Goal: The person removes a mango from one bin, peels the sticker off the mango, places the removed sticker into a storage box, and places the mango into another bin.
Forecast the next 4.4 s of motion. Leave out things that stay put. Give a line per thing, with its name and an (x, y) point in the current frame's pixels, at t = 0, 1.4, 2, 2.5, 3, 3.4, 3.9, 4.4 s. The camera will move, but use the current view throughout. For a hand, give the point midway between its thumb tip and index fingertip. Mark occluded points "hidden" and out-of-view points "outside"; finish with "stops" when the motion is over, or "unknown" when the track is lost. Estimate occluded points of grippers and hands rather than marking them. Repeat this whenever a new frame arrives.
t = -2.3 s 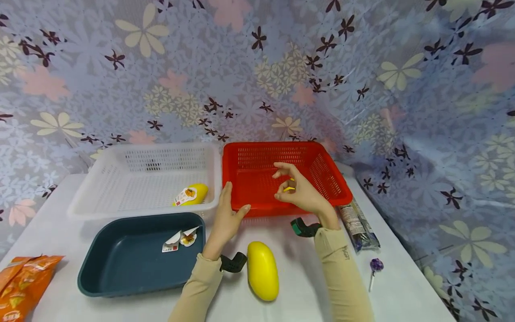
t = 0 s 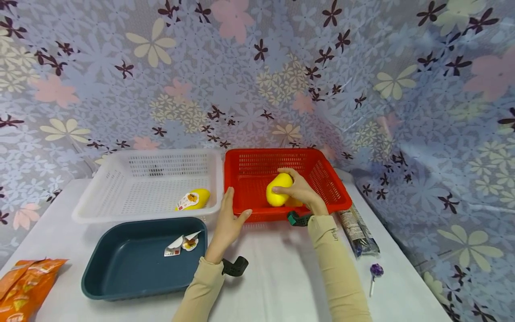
yellow mango: (279, 190) (257, 174) stops
yellow mango: (195, 199) (195, 199) (195, 199) (195, 199) (195, 199) (195, 198) (195, 197) (188, 182)
white printed fruit sticker: (188, 200) (188, 200) (188, 200) (188, 200) (188, 200) (191, 191) (186, 185) (180, 177)
left hand: (249, 198) (213, 194) (185, 180) (196, 183) (200, 191) (202, 193) (208, 192) (201, 173)
right hand: (281, 179) (239, 194) (214, 196) stops

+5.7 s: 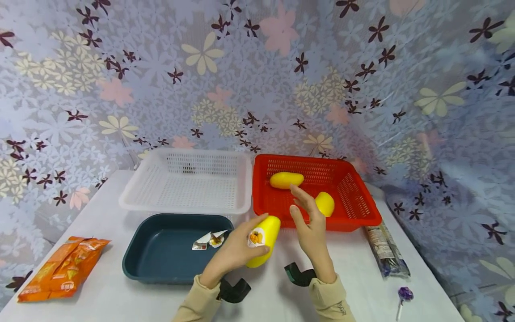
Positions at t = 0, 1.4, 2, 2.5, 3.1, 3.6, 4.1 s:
yellow mango: (262, 241) (270, 260) stops
white printed fruit sticker: (256, 238) (270, 259) (276, 261) (274, 265) (266, 262) (222, 233) (180, 234)
left hand: (274, 230) (276, 249) (280, 250) (285, 253) (280, 250) (233, 224) (192, 227)
right hand: (296, 196) (273, 254) stops

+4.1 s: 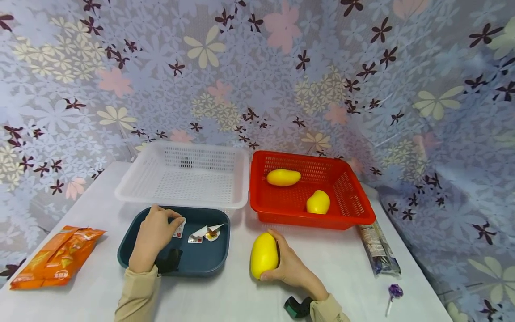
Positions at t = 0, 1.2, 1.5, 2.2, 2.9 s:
yellow mango: (264, 256) (264, 257) (264, 257) (289, 250) (312, 193)
left hand: (190, 220) (202, 220) (234, 208) (272, 204) (272, 204)
right hand: (270, 250) (270, 251) (269, 252) (291, 245) (316, 188)

